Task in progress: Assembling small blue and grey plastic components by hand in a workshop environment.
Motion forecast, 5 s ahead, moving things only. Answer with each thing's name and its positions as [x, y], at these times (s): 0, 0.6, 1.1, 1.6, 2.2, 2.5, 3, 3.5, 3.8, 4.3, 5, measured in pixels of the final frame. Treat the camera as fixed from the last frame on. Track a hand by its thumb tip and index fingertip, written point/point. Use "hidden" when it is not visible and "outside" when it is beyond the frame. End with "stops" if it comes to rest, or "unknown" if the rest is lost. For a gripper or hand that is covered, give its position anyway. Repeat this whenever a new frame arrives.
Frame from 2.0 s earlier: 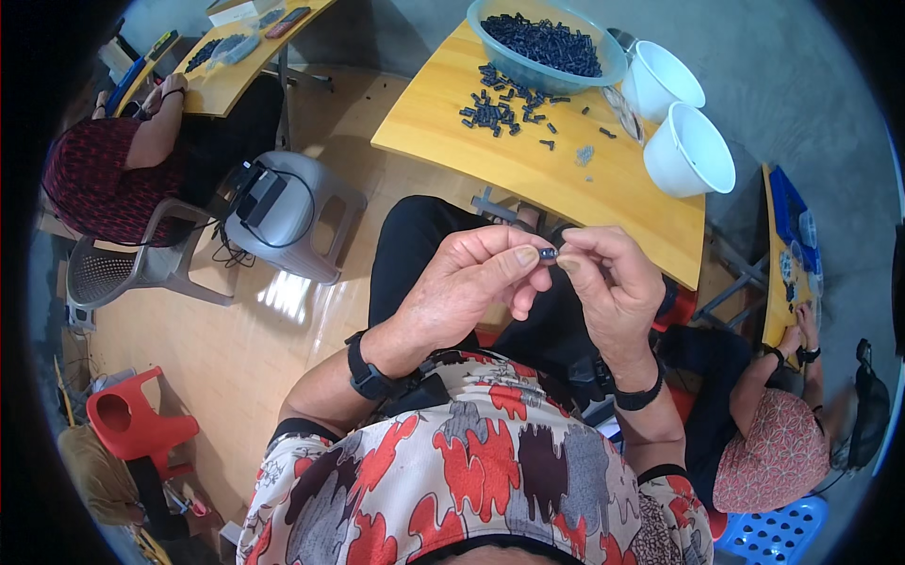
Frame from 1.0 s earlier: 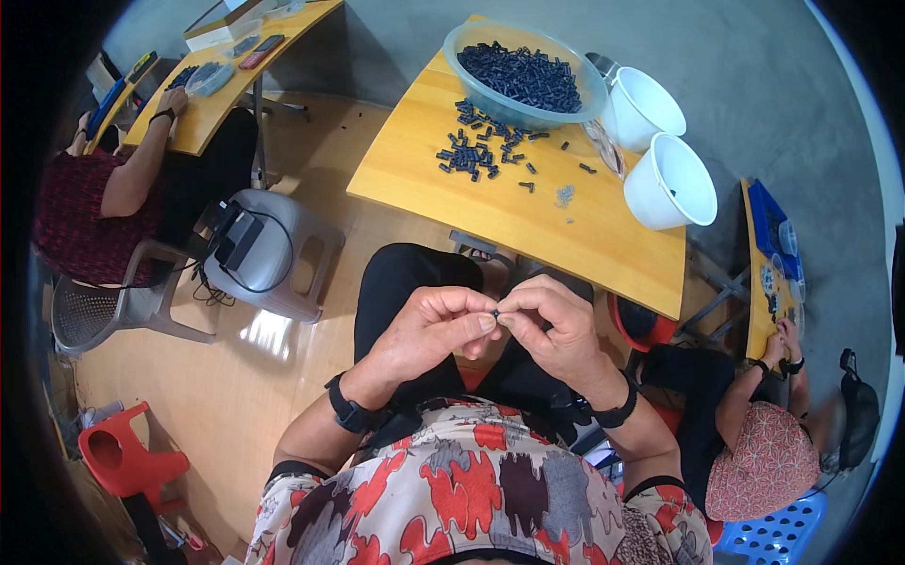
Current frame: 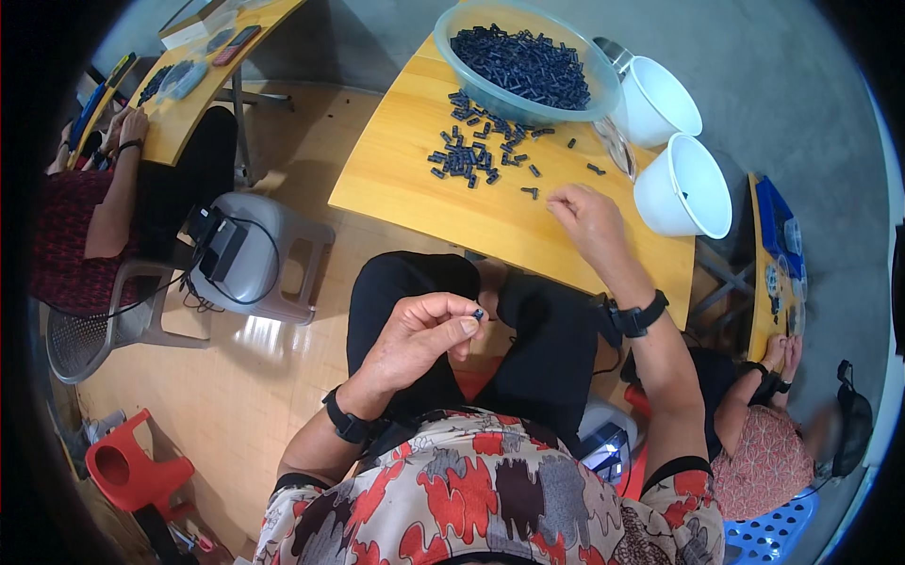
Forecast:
small dark blue plastic housing: [478, 314] [467, 308] [477, 303] [478, 309] [482, 316] [495, 325] [511, 340] [498, 335] [493, 323] [486, 303] [498, 334]
small dark blue plastic insert: hidden hidden [537, 161] [551, 203] [564, 243] [570, 279] [553, 325] [544, 269] [540, 222] [540, 249] [540, 321]
left hand: [469, 325]/[480, 322] [459, 317]/[472, 315] [470, 315]/[480, 315] [469, 320]/[483, 317] [475, 325]/[488, 322] [486, 337]/[499, 330] [500, 354]/[511, 343] [490, 350]/[500, 343] unknown
right hand: [551, 210]/[555, 206] [529, 163]/[529, 157] [541, 169]/[538, 162] [558, 209]/[544, 194] [570, 251]/[568, 237] [566, 297]/[573, 274] [563, 332]/[562, 320] [550, 275]/[550, 268] [547, 226]/[548, 222] [526, 195]/[530, 194] [546, 323]/[539, 305]

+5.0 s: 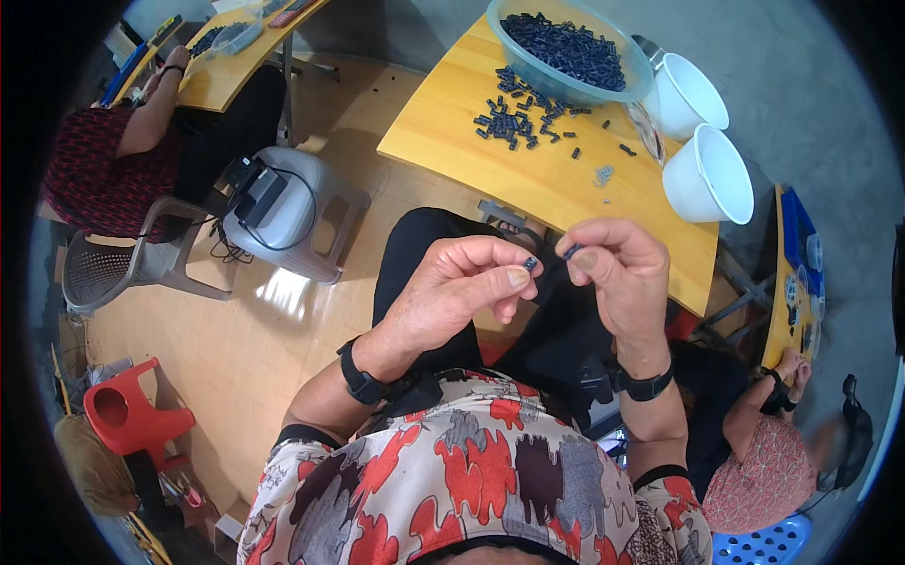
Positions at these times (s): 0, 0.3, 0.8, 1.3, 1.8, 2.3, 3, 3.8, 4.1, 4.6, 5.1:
small dark blue plastic housing: [530, 263] [545, 289] [545, 296] [543, 297] [546, 300] [546, 303] [544, 301] [553, 295] [551, 293] [553, 295] [554, 302]
small dark blue plastic insert: [570, 251] [558, 280] [552, 288] [555, 290] [585, 290] [573, 303] [557, 299] [565, 293] stops
left hand: [517, 273]/[532, 272] [530, 300]/[545, 297] [531, 307]/[545, 306] [533, 309]/[544, 309] [537, 322]/[547, 305] [537, 322]/[544, 303] [537, 323]/[541, 310] [543, 313]/[551, 300] [543, 310]/[552, 297] unknown
right hand: [575, 253]/[570, 236] [565, 287]/[560, 265] [562, 294]/[556, 280] [560, 297]/[560, 286] [590, 297]/[594, 283] [574, 313]/[584, 298] [563, 304]/[566, 298] [564, 306]/[575, 281] [556, 314]/[573, 279] [567, 301]/[569, 286] [561, 301]/[562, 289]

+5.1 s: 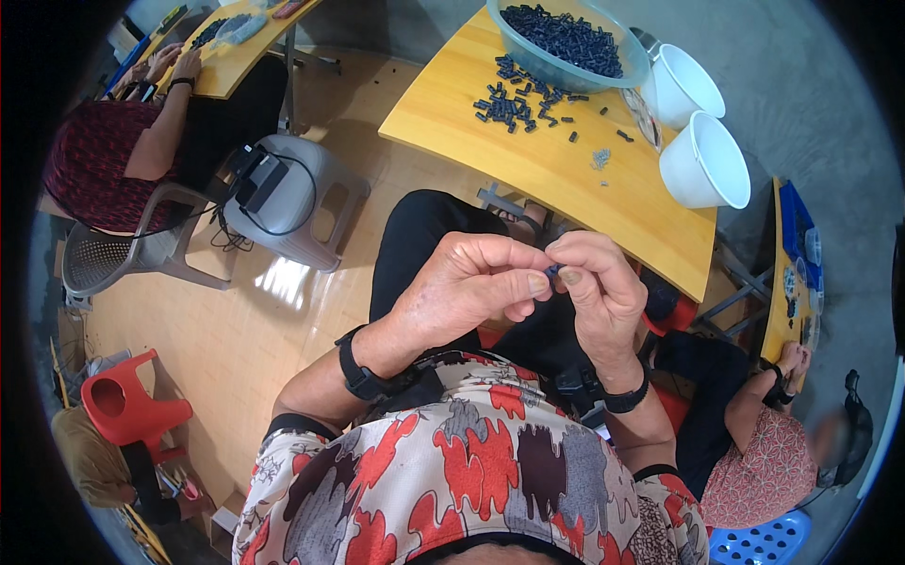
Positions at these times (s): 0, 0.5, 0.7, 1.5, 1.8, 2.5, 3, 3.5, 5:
small dark blue plastic housing: [552, 271] [550, 265] [546, 263] [538, 261] [540, 267] [536, 259] [537, 259] [536, 261] [699, 165]
small dark blue plastic insert: [559, 260] [556, 259] hidden hidden hidden [542, 250] hidden hidden hidden
left hand: [537, 283]/[548, 274] [535, 278]/[546, 268] [529, 272]/[539, 266] [525, 266]/[538, 269] [528, 270]/[540, 275] [522, 250]/[538, 259] [527, 266]/[538, 273] [529, 265]/[536, 281] [509, 242]/[525, 246]
right hand: [559, 271]/[559, 258] [528, 291]/[559, 244] [530, 283]/[554, 243] [531, 272]/[548, 243] [529, 276]/[544, 253] [528, 272]/[543, 235] [530, 274]/[535, 244] [528, 268]/[536, 245] [691, 176]/[700, 163]

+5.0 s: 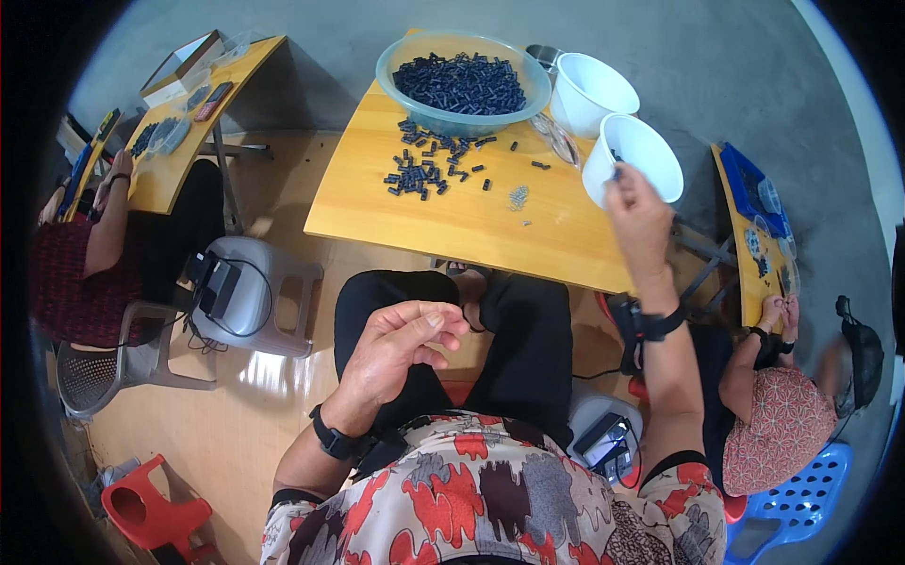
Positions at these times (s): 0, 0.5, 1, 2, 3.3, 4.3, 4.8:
thin dark blue plastic pin: hidden hidden hidden [481, 237] [532, 262] [526, 179] [524, 186]
left hand: [434, 317]/[453, 314] [435, 313]/[453, 314] [422, 307]/[441, 311] [428, 300]/[445, 299] [456, 304]/[467, 312] unknown
right hand: [610, 188]/[617, 171] [562, 176]/[564, 170] [488, 188]/[490, 186] [489, 243]/[483, 230] [532, 271]/[535, 262] [527, 188]/[529, 179] [530, 194]/[529, 185]

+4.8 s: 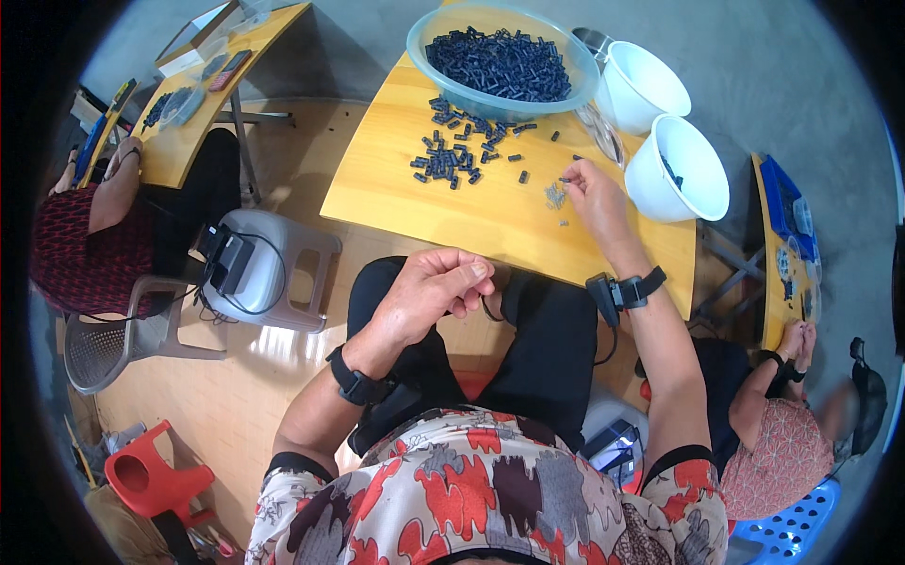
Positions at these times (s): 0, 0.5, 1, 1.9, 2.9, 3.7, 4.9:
thin dark blue plastic pin: [563, 179] [580, 188] [603, 223] [605, 247] [623, 247] [534, 303] [541, 320]
small dark blue plastic housing: hidden hidden hidden hidden [464, 186] [522, 304] [520, 315]
left hand: [479, 267]/[488, 277] [463, 216]/[468, 220] [463, 179]/[458, 176] [463, 182]/[452, 177] [457, 192]/[448, 189] [516, 321]/[515, 317] [520, 329]/[514, 322]
right hand: [568, 189]/[568, 179] [579, 195]/[582, 188] [594, 235]/[601, 223] [594, 261]/[605, 245] [611, 257]/[619, 246] [534, 308]/[542, 292] [539, 324]/[554, 310]

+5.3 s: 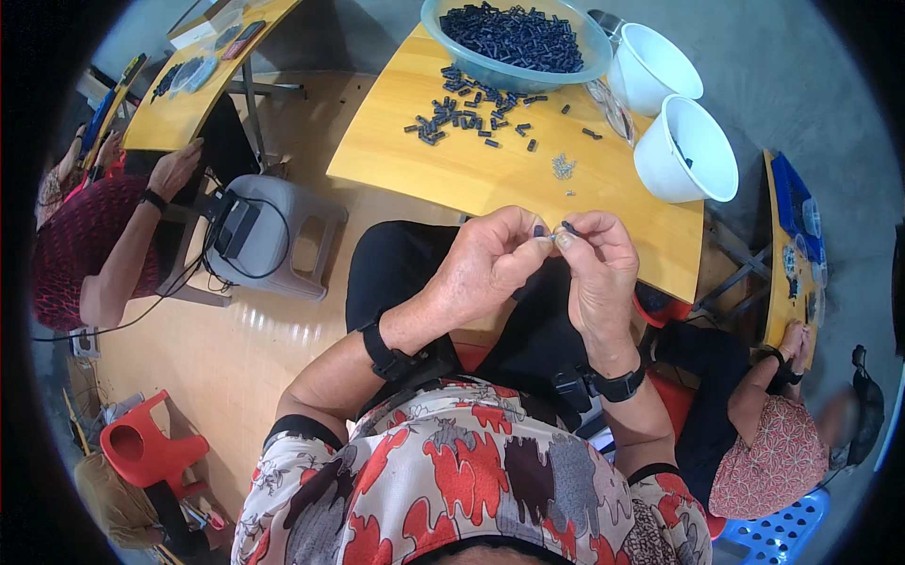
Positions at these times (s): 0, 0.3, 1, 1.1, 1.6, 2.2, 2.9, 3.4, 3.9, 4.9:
thin dark blue plastic pin: [568, 227] [576, 215] [592, 178] [588, 168] [581, 145] stops
small dark blue plastic housing: [539, 230] [549, 215] [538, 191] [537, 191] [529, 188] [545, 196] [544, 194] [549, 199] [546, 200] [538, 205]
tiny grey metal springs: [552, 236] [560, 221] [552, 198] [550, 199] [543, 194] [556, 203] [557, 204] [562, 207] [558, 212] [554, 213]
left hand: [543, 245]/[540, 249] [552, 223]/[547, 243] [543, 201]/[540, 214] [542, 202]/[538, 215] [535, 197]/[531, 211] [544, 207]/[545, 217] [547, 205]/[549, 212] [551, 206]/[556, 219] [548, 209]/[557, 219] [541, 217]/[547, 216]
right hand: [562, 241]/[574, 227] [569, 228]/[584, 218] [591, 186]/[596, 182] [589, 177]/[594, 175] [558, 197]/[557, 188] [559, 212]/[563, 204] [561, 215]/[562, 212] [568, 216]/[576, 208] [565, 219]/[572, 211] [561, 225]/[560, 222]

